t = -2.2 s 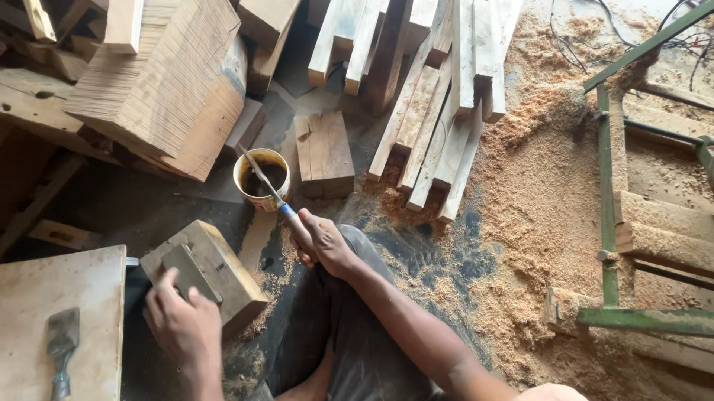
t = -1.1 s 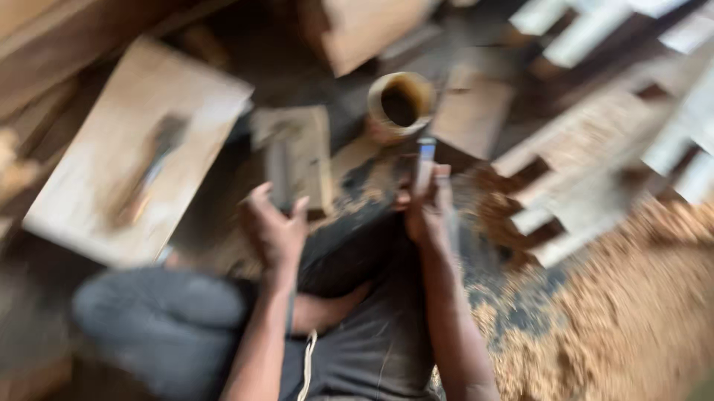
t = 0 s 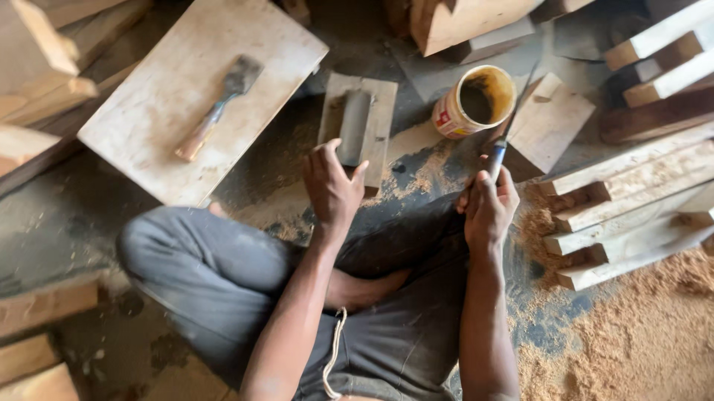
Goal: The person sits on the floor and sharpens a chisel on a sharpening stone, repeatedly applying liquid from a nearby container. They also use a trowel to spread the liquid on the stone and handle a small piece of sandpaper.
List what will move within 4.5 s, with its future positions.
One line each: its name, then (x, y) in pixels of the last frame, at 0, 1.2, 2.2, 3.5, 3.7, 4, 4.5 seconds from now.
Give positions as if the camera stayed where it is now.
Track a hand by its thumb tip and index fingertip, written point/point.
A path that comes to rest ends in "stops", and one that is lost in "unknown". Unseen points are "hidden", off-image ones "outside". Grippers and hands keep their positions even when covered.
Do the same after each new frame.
wide chisel with blue collar and wooden handle: (503, 137) (488, 139) (427, 165) (429, 147) (429, 158) (430, 134) (423, 122)
left hand: (367, 162)/(335, 140) (356, 153)/(343, 139) (452, 171)/(450, 151) (431, 127)/(417, 152) (428, 136)/(417, 158) (429, 114)/(418, 132) (422, 101)/(411, 124)
right hand: (488, 169)/(484, 159) (503, 173)/(512, 151) (468, 168)/(454, 183) (451, 174)/(445, 157) (448, 180)/(443, 159) (455, 167)/(446, 149) (443, 148)/(437, 129)

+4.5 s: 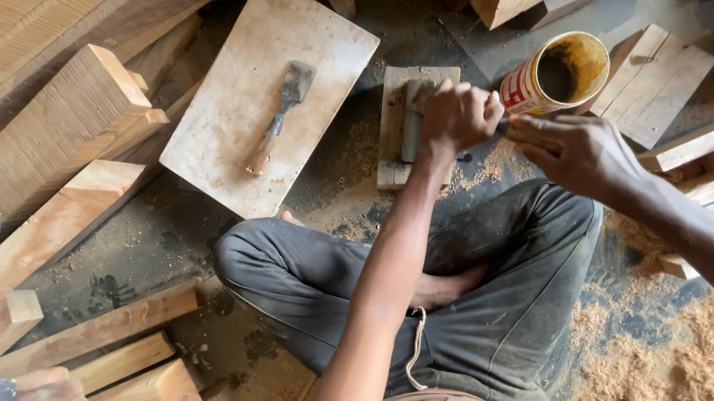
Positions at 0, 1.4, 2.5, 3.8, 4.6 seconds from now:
wide chisel with blue collar and wooden handle: (494, 124) (489, 180) (487, 185) (473, 141) (466, 181)
left hand: (493, 100)/(479, 125) (482, 141)/(469, 163) (487, 161)/(473, 182) (473, 119)/(455, 139) (475, 152)/(464, 162)
right hand: (520, 154)/(512, 133) (514, 201)/(504, 180) (513, 209)/(505, 184) (492, 172)/(491, 144) (494, 207)/(483, 176)

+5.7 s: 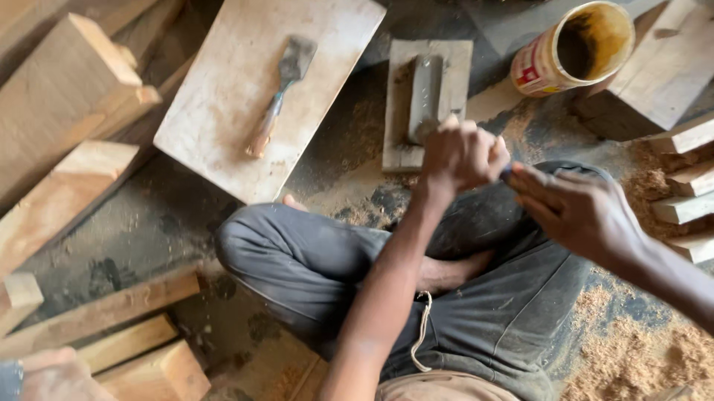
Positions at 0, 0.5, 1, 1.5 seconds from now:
wide chisel with blue collar and wooden handle: (498, 169) (500, 145) (499, 122) (503, 105)
left hand: (492, 141)/(477, 164) (500, 118)/(483, 140) (497, 100)/(480, 125) (501, 79)/(489, 106)
right hand: (520, 201)/(515, 170) (521, 175)/(517, 151) (523, 159)/(514, 133) (529, 135)/(523, 111)

